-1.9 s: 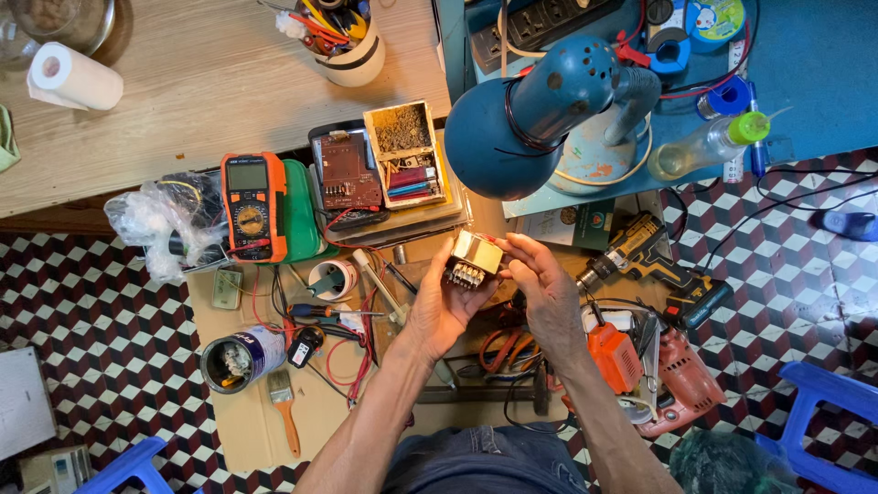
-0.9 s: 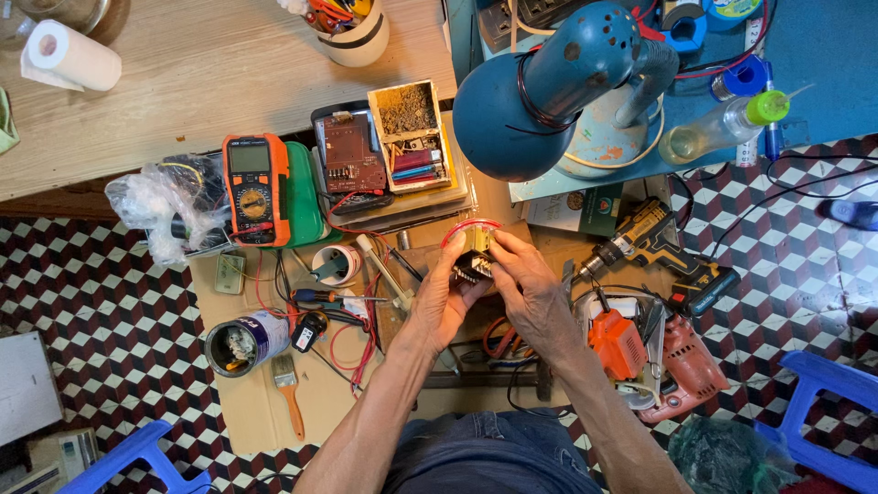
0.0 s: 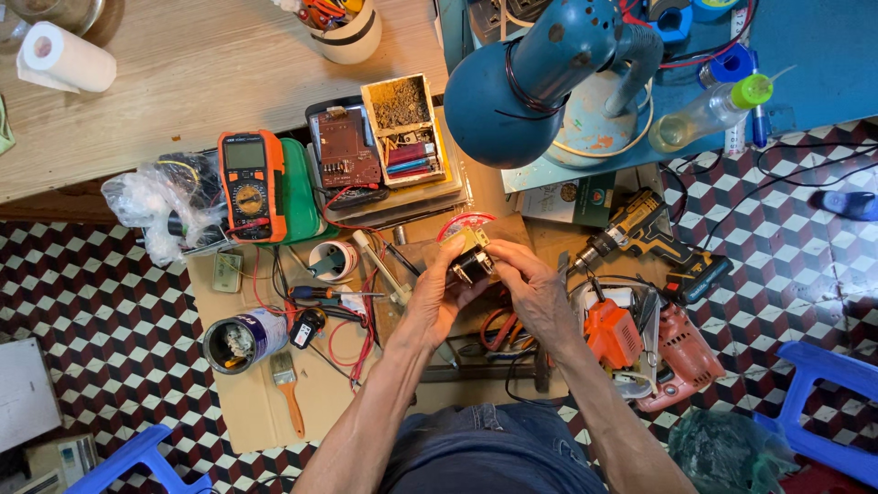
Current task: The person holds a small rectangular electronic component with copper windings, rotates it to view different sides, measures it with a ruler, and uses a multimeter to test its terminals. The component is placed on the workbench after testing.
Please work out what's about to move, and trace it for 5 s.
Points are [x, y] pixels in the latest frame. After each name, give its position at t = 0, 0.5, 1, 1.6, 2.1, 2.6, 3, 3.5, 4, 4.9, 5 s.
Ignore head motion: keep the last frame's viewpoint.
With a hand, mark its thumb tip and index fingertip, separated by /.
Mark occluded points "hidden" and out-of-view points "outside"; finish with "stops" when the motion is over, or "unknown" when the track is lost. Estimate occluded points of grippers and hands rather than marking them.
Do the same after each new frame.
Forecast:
small transformer with metal terminals: [471, 255] [470, 271] [470, 270] [465, 270] [476, 284] [450, 319] [450, 319] [432, 333] [487, 297] [485, 416] [475, 410]
orange soldering gun: [610, 333] [610, 333] [610, 333] [610, 333] [610, 333] [594, 352] [634, 349] [604, 363] [622, 348] [614, 350] [614, 350]
left hand: [453, 243]/[469, 248] [447, 243]/[476, 255] [450, 243]/[481, 255] [468, 266]/[467, 264] [473, 272]/[456, 277] [386, 338]/[397, 346] [398, 362]/[402, 360] [473, 306]/[450, 250] [477, 282]/[475, 233] [479, 388]/[426, 315] [454, 374]/[429, 317]
right hand: [501, 264]/[487, 248] [501, 256]/[488, 247] [497, 260]/[490, 246] [578, 316]/[571, 304] [519, 349]/[528, 349] [596, 361]/[592, 362] [645, 354]/[628, 357] [598, 383]/[590, 377] [593, 372]/[591, 386] [520, 320]/[498, 306] [516, 320]/[497, 307]

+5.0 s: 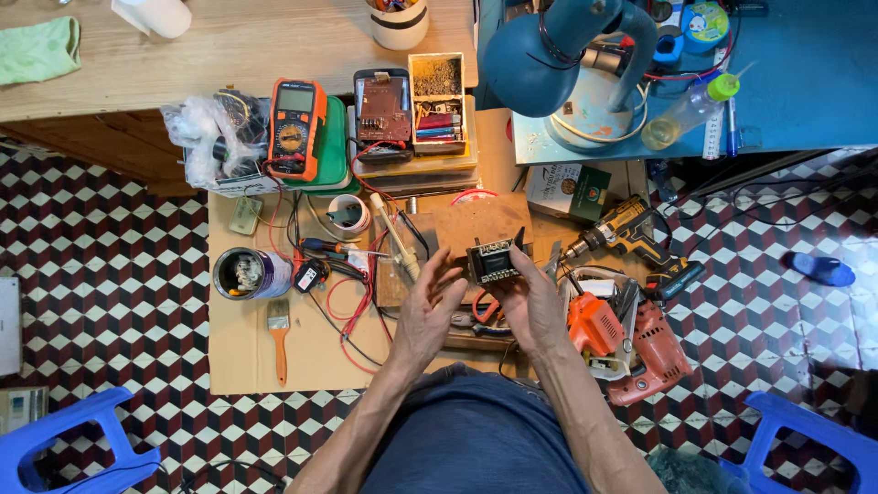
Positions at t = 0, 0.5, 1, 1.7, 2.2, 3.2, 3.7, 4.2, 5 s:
small transformer with metal terminals: [494, 261] [473, 259] [472, 246] [491, 174] [499, 147] stops
left hand: [465, 284]/[448, 245] [460, 290]/[460, 248] [502, 295]/[465, 229] [504, 227]/[485, 184] [501, 216]/[486, 170] [499, 221]/[479, 183] [496, 222]/[477, 185] [504, 223]/[485, 184] [504, 220]/[481, 169]
right hand: [518, 254]/[502, 250] [511, 256]/[495, 251] [514, 251]/[500, 247] [512, 215]/[506, 207] [508, 203]/[496, 194] [494, 215]/[508, 195] [492, 219]/[508, 200] [501, 219]/[512, 203] [517, 213]/[512, 206]

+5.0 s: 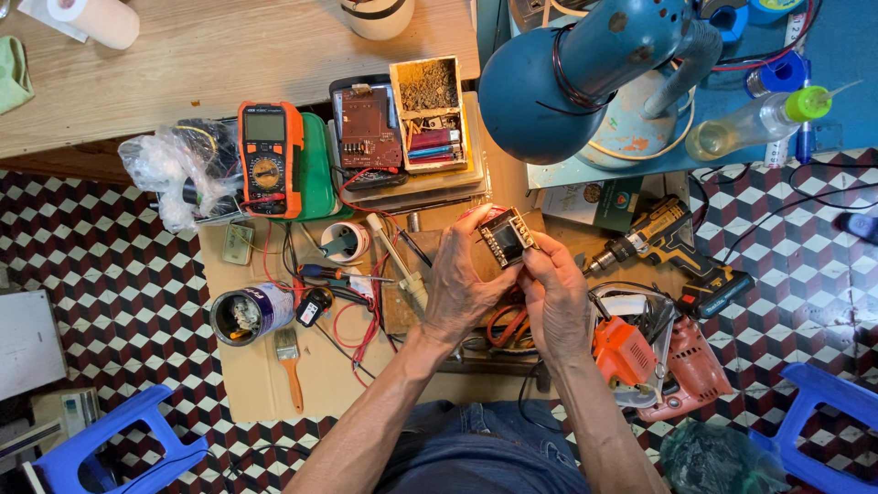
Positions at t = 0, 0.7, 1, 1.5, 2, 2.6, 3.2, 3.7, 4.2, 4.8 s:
left hand: [519, 265]/[486, 207] [519, 270]/[484, 217] [510, 266]/[486, 218] [511, 273]/[487, 214] [499, 293]/[462, 225] [515, 274]/[490, 222] [516, 273]/[498, 221] [519, 265]/[502, 221] [513, 264]/[494, 223] [495, 237]/[490, 218]
right hand: [535, 253]/[529, 234] [531, 256]/[520, 242] [529, 254]/[509, 240] [514, 256]/[504, 233] [529, 255]/[510, 243] [535, 250]/[507, 237] [548, 242]/[515, 237] [543, 246]/[507, 240] [542, 246]/[506, 246] [533, 244]/[496, 244]

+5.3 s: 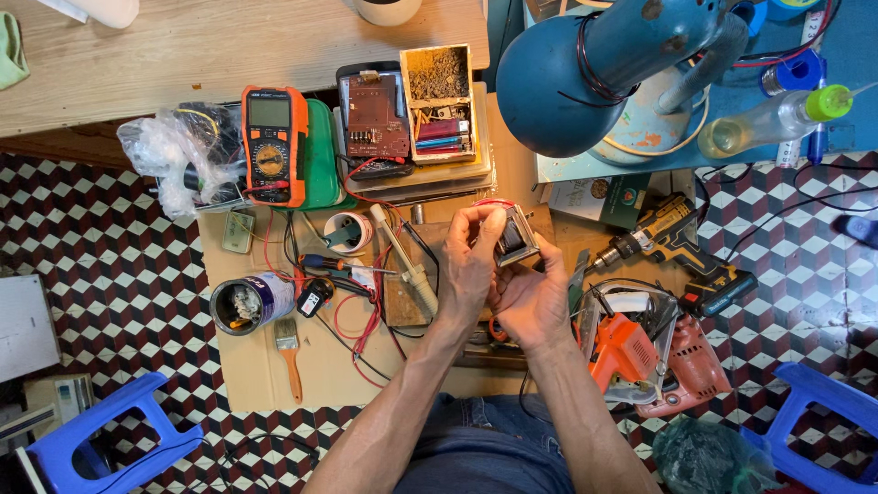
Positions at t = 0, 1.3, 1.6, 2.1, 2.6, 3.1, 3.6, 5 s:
left hand: [494, 213]/[499, 212] [465, 221]/[483, 211] [474, 243]/[471, 218] [498, 264]/[478, 224] [495, 270]/[474, 236] [496, 273]/[495, 228] [497, 267]/[486, 213] [501, 275]/[485, 220]
right hand: [544, 236]/[504, 237] [518, 248]/[506, 243] [498, 250]/[511, 234] [488, 261]/[518, 237] [497, 271]/[519, 240] [509, 283]/[514, 242] [527, 277]/[526, 234] [533, 248]/[521, 242]

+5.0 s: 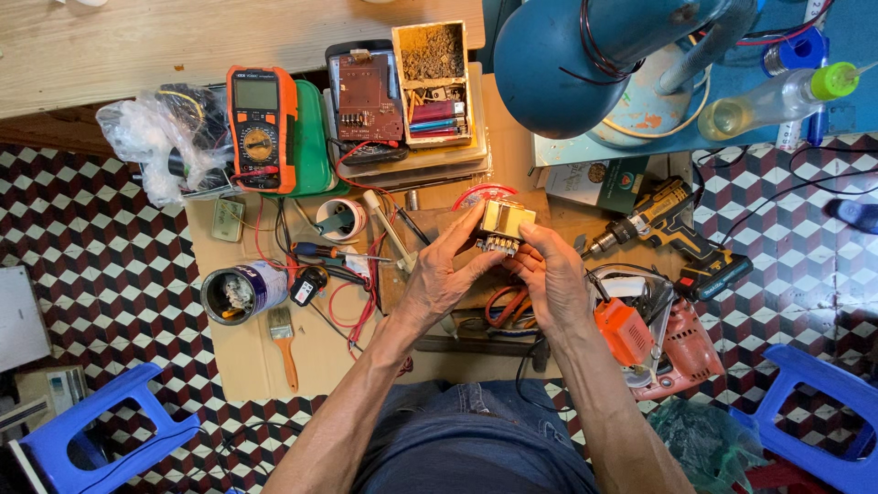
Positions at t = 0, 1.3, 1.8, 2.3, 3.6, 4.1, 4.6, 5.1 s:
small transformer with metal terminals: [503, 228] [499, 234] [488, 230] [492, 234] [499, 234] [520, 235] [507, 239] [496, 239]
left hand: [498, 258]/[482, 200] [506, 257]/[492, 200] [503, 251]/[482, 212] [506, 256]/[484, 209] [498, 246]/[490, 223] [436, 225]/[445, 223] [477, 238]/[484, 232] [470, 238]/[471, 230]
right hand: [532, 229]/[518, 223] [529, 230]/[495, 240] [550, 227]/[524, 240] [539, 234]/[519, 224] [544, 226]/[509, 216] [548, 235]/[527, 223] [535, 239]/[513, 224] [527, 235]/[500, 224]

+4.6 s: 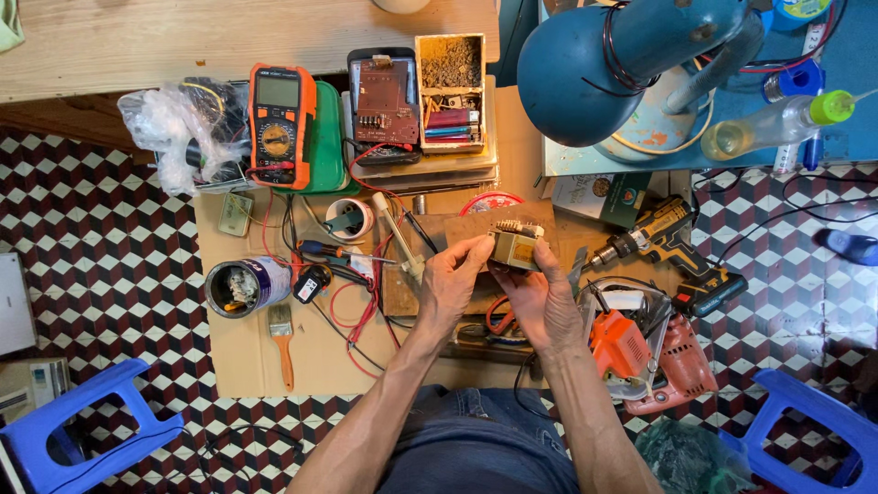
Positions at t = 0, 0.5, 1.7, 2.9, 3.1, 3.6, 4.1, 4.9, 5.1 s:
small transformer with metal terminals: [514, 246] [504, 245] [551, 203] [547, 201] [544, 202] [538, 205] [537, 206] [526, 214] [532, 202]
left hand: [486, 243]/[492, 239] [479, 244]/[479, 237] [526, 195]/[532, 183] [545, 225]/[508, 168] [540, 224]/[506, 170] [528, 219]/[500, 181] [524, 218]/[501, 183] [508, 214]/[513, 192] [514, 200]/[521, 182]
right hand: [543, 246]/[521, 232] [535, 242]/[508, 231] [568, 216]/[551, 187] [569, 218]/[546, 195] [566, 218]/[541, 195] [553, 214]/[534, 200] [552, 215]/[533, 200] [532, 230]/[534, 197] [540, 213]/[536, 186]

